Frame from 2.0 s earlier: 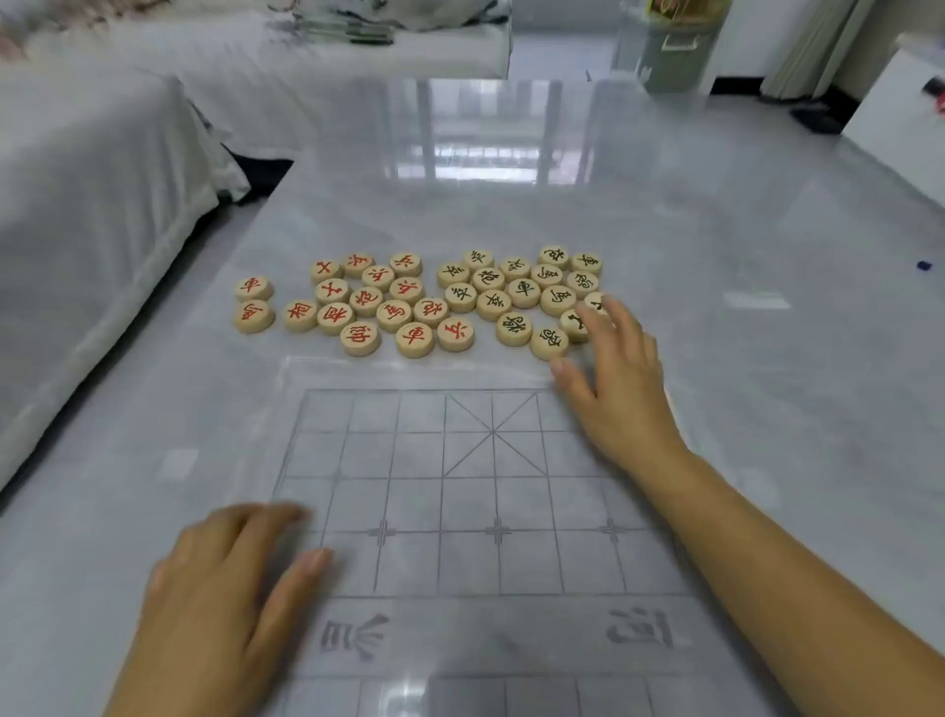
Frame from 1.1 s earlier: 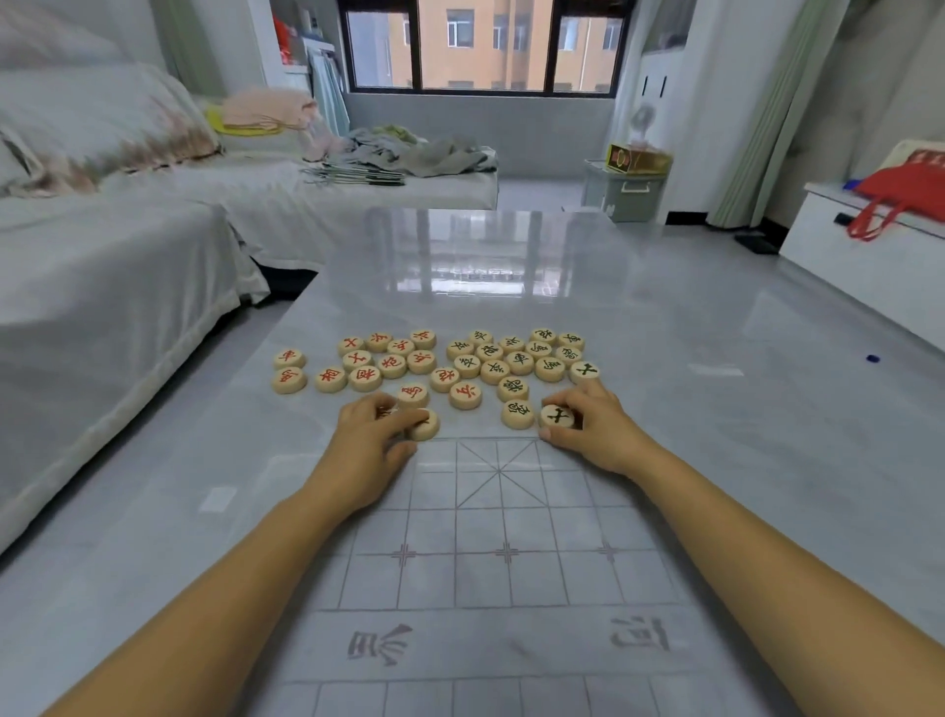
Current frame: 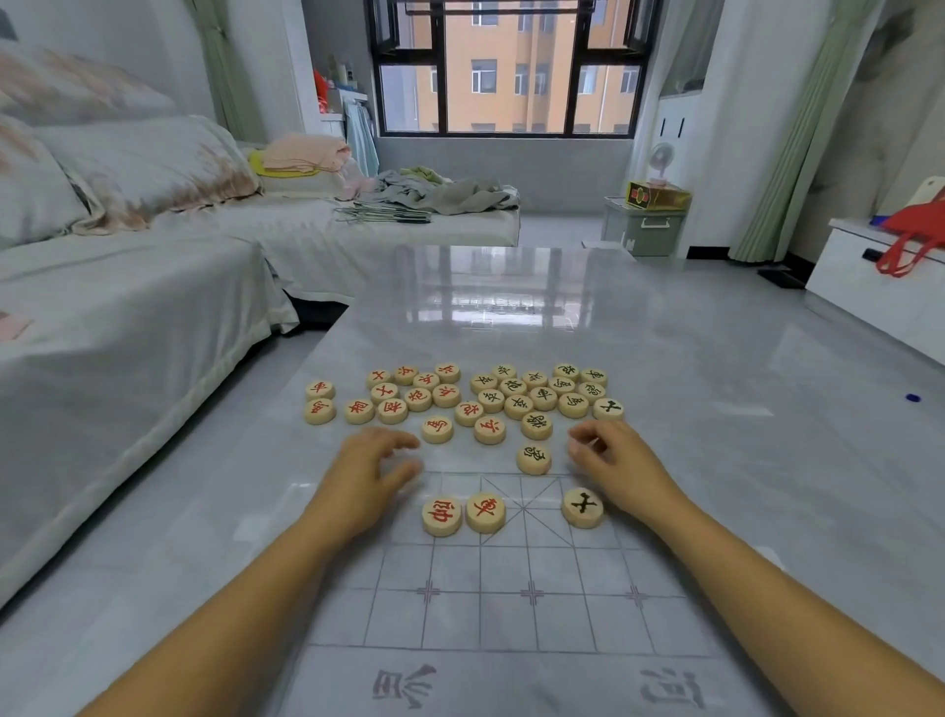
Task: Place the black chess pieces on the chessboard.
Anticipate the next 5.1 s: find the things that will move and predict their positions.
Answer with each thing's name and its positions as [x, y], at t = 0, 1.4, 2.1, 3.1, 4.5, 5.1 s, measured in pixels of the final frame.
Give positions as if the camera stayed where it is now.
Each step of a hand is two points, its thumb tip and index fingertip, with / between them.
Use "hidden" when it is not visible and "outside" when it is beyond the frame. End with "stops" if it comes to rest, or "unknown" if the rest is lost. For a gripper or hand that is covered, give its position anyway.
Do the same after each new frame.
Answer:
black general chess piece: [534, 458] [534, 458] [534, 458] [521, 476] stops
black advisor chess piece: [583, 507] [583, 507] [583, 507] [583, 507] [594, 498] [618, 477]
black elephant chess piece: [536, 426] [587, 481] [593, 477] [519, 562] [557, 621] hidden
red soldier chess piece: [490, 429] hidden hidden [462, 578] [546, 704] hidden
red horse chess piece: [437, 429] [479, 468] hidden [436, 537] [465, 611] hidden
left hand: [420, 455]/[423, 437] [515, 518]/[516, 491] [520, 518]/[499, 483] [462, 548]/[469, 496] outside/[577, 619] [612, 409]/[600, 393]
right hand: [568, 439]/[565, 428] [578, 485]/[586, 462] [577, 483]/[594, 466] [508, 476]/[519, 451] [579, 498]/[578, 462] [594, 485]/[613, 468]

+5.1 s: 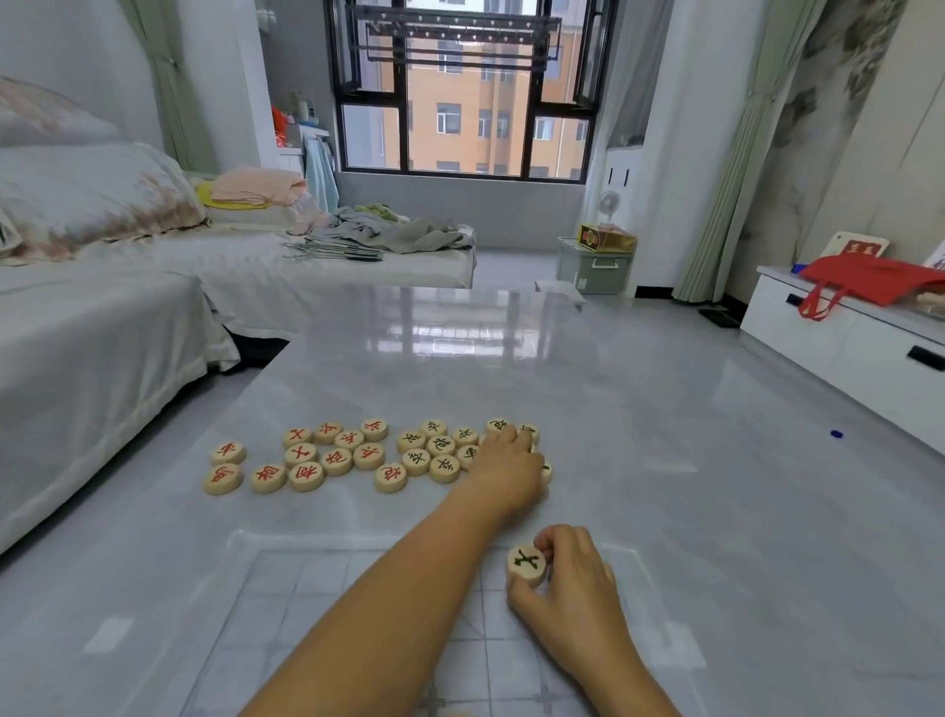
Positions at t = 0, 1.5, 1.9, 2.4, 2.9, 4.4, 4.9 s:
black advisor chess piece: [526, 563] [493, 560] [491, 555] [484, 551] [480, 549] stops
black advisor chess piece: [543, 472] [378, 554] [388, 549] stops
left hand: [540, 471]/[529, 452] [395, 559]/[390, 524] [409, 552]/[388, 513] [401, 550]/[391, 517] [404, 553]/[391, 510] [368, 514]/[367, 488] [371, 510]/[371, 489]
right hand: [513, 562]/[532, 543] [487, 559]/[491, 516] [487, 559]/[492, 530] [496, 561]/[486, 516] [493, 564]/[481, 520] [555, 503]/[537, 493] [462, 446]/[463, 412]

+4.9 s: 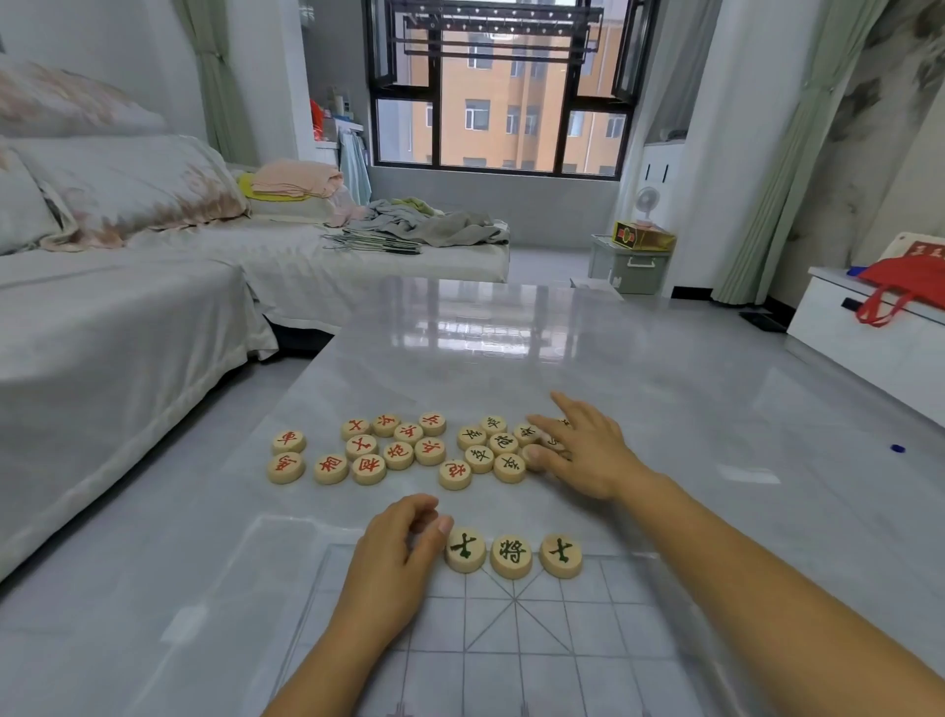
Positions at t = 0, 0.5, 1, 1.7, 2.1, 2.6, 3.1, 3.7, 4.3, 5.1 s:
black soldier chess piece: hidden hidden [613, 592] [613, 592] [613, 592] [613, 592] [565, 597] [512, 603] [501, 642] [501, 642]
bunch of black chess pieces: [524, 445] [592, 463] [668, 606] [690, 646] outside stops
left hand: [443, 508]/[441, 486] [439, 504]/[440, 490] [432, 502]/[441, 501] [423, 494]/[439, 497] [433, 505]/[441, 496] [661, 667]/[681, 617] [528, 575]/[561, 555] [491, 609]/[519, 564] [565, 564]/[571, 514] [467, 567]/[452, 514]
right hand: [528, 445]/[526, 409] [516, 461]/[503, 444] [671, 487]/[651, 454] [655, 578]/[627, 543] [770, 596]/[723, 571] [752, 577]/[700, 565] [775, 576]/[708, 564] [787, 577]/[716, 568] [822, 628]/[723, 571] [806, 630]/[713, 573]

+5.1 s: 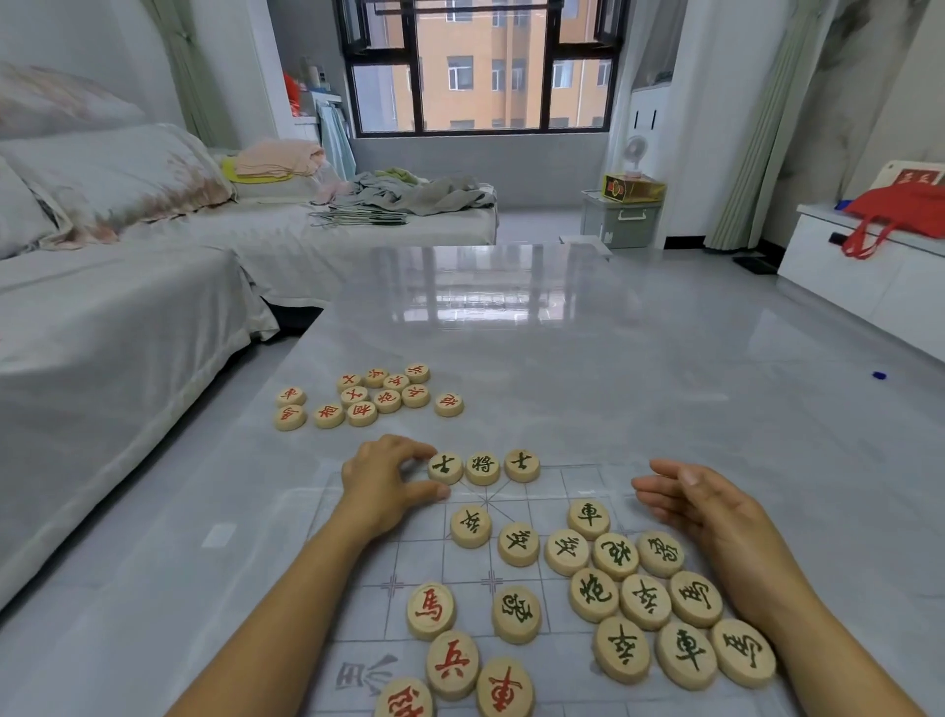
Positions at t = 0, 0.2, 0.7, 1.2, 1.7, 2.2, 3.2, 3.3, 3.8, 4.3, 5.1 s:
black elephant chess piece: [515, 612] [515, 612] [515, 612] [515, 612] [515, 612] [515, 612] [522, 604] [494, 562] [384, 511] stops
black elephant chess piece: [660, 553] [660, 553] [660, 553] [660, 553] [660, 553] [685, 530] [682, 533] [683, 533] [669, 529] stops
left hand: [449, 480]/[436, 442] [450, 470]/[437, 437] [435, 462]/[418, 419] [447, 537]/[457, 499] [449, 541]/[457, 511] [450, 543]/[456, 512] [536, 622]/[535, 565] [508, 581]/[498, 541] [404, 523]/[380, 477] [392, 521]/[383, 491] [400, 524]/[384, 500]
right hand: [694, 482]/[647, 463] [693, 481]/[648, 463] [716, 474]/[658, 457] [696, 453]/[674, 447] [676, 533]/[662, 514] [665, 519]/[678, 509] [667, 536]/[671, 506] [666, 539]/[670, 509] [658, 540]/[657, 509] [657, 536]/[658, 514] [653, 531]/[660, 509]

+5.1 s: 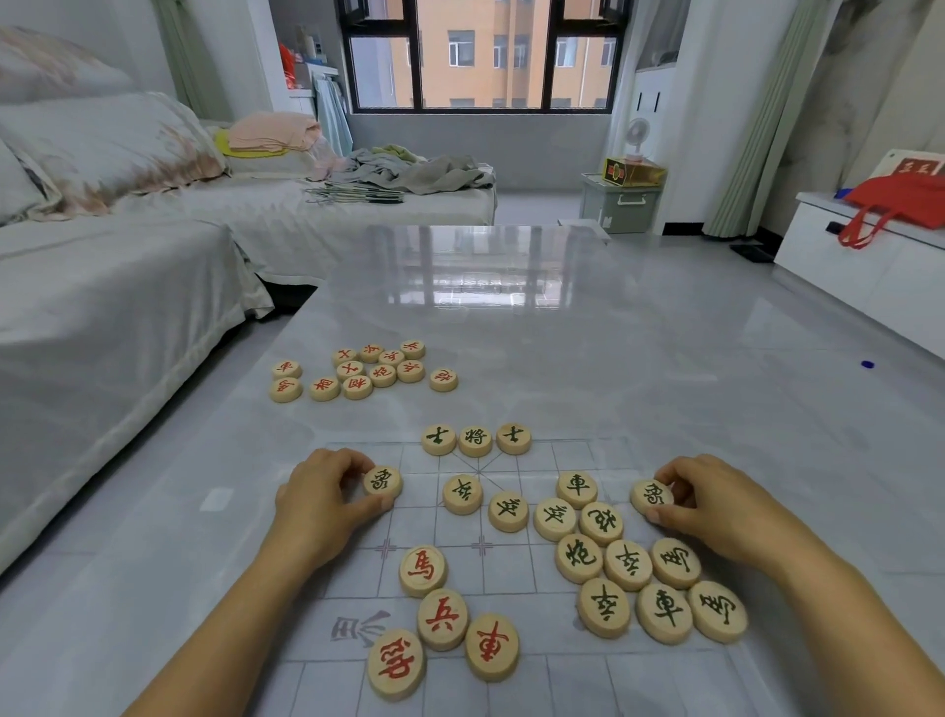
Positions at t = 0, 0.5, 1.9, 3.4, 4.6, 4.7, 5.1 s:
black elephant chess piece: [381, 482] hidden [401, 445] [400, 438] hidden hidden [401, 437]
black elephant chess piece: [651, 497] [654, 497] [644, 489] [555, 433] stops
left hand: [394, 492]/[379, 469] [428, 498]/[440, 470] [402, 436]/[391, 420] [403, 432]/[389, 417] [448, 458]/[451, 432] [460, 481]/[467, 446] [466, 513]/[482, 473]
right hand: [638, 502]/[646, 481] [675, 483]/[676, 468] [639, 493]/[635, 462] [555, 442]/[549, 415] [672, 515]/[664, 497] [674, 520]/[667, 502] [671, 579]/[651, 540]

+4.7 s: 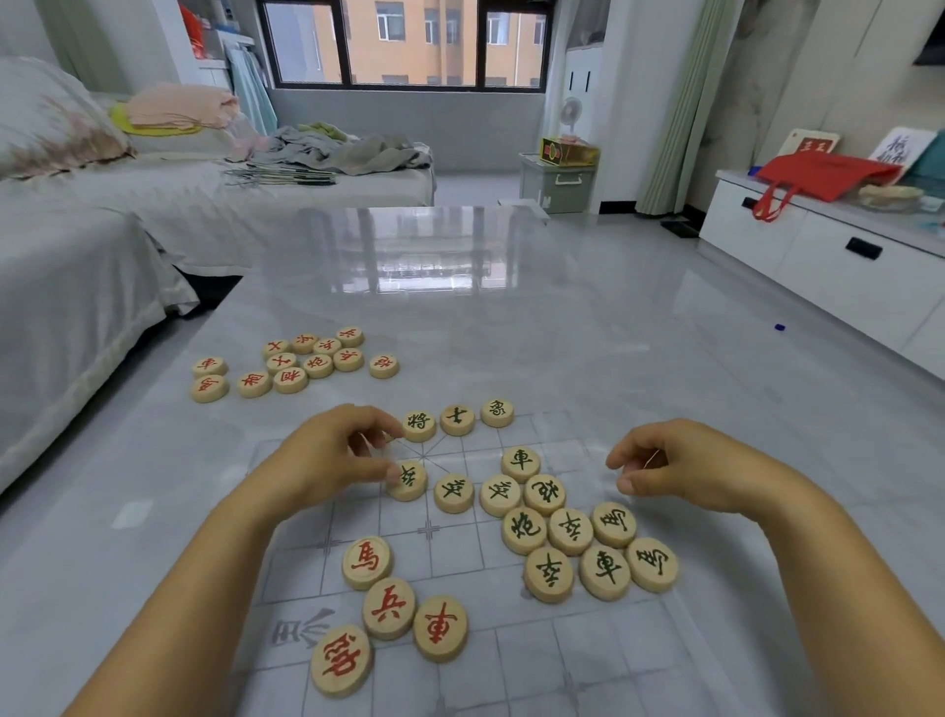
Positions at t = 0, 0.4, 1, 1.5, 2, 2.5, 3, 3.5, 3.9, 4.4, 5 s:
black horse chess piece: [613, 523] [612, 522] [609, 484] [618, 483] [618, 485] [616, 487] [616, 487] [623, 481] [596, 469] [579, 455] [538, 409]
black horse chess piece: [651, 563] [651, 563] [651, 563] [651, 563] [651, 563] [651, 563] [651, 563] [434, 498] [286, 453] [279, 436] [291, 432]
black soldier chess piece: [408, 479] [406, 480] [398, 495] stops
left hand: [402, 467]/[408, 431] [411, 499]/[425, 457] [395, 516]/[409, 471] [436, 476]/[435, 439] [526, 601]/[564, 568] [482, 505]/[512, 452] [410, 453]/[425, 419] [671, 573]/[657, 526] [297, 442]/[283, 437] [292, 440]/[281, 407] [301, 445]/[286, 410]
right hand: [611, 484]/[604, 467] [610, 539]/[591, 505] [603, 502]/[588, 467] [600, 498]/[610, 470] [612, 502]/[611, 471] [614, 505]/[608, 473] [611, 506]/[599, 470] [617, 493]/[607, 470] [584, 479]/[592, 459] [568, 468]/[572, 446] [533, 415]/[538, 386]

